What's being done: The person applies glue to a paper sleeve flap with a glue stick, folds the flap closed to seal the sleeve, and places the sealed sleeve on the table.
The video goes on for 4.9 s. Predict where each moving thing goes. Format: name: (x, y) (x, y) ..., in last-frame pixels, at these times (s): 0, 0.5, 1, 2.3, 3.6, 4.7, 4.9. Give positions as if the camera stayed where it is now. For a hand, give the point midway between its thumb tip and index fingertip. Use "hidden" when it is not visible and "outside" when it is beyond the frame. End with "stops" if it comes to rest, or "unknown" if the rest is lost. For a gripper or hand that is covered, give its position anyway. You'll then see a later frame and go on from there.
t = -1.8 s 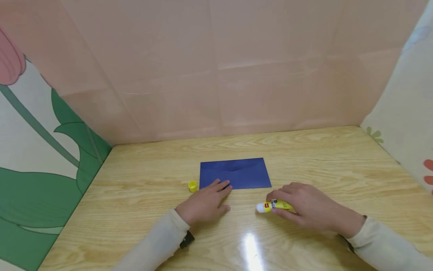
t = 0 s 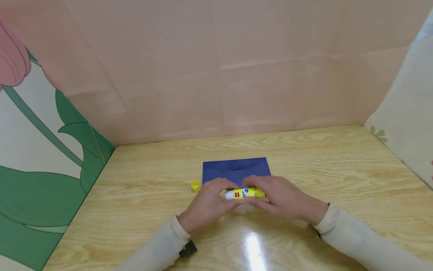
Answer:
right hand: (252, 195) (255, 195) (263, 195) (267, 196) (270, 201) (266, 195) (268, 196)

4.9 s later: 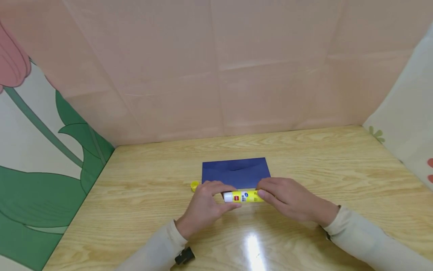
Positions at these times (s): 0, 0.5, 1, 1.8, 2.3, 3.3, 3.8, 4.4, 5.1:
right hand: (267, 196) (267, 196) (266, 196) (268, 201) (271, 200) (268, 196) (265, 198) (256, 201) (257, 201)

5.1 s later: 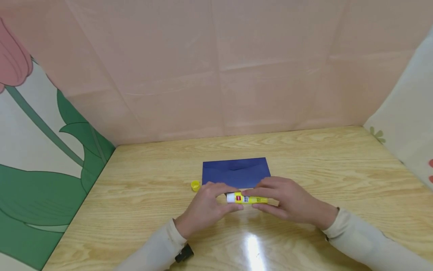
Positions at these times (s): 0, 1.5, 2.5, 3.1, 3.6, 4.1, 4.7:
small yellow glue cap: (196, 185) (195, 183) (220, 190) (225, 195) (227, 196) (230, 198) (230, 198)
left hand: (251, 201) (206, 186) (230, 196) (237, 201) (241, 201) (245, 202) (245, 202)

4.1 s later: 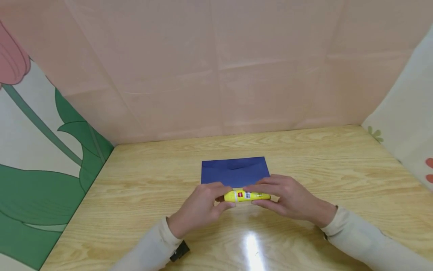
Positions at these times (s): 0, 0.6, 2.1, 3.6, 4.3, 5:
yellow glue stick: (250, 196) (249, 196) (253, 189) (274, 172) stops
small yellow glue cap: (229, 196) (229, 197) (237, 190) (271, 161) stops
left hand: (244, 201) (244, 200) (237, 195) (228, 198) stops
right hand: (258, 198) (257, 199) (262, 191) (281, 181) (281, 177) (281, 177)

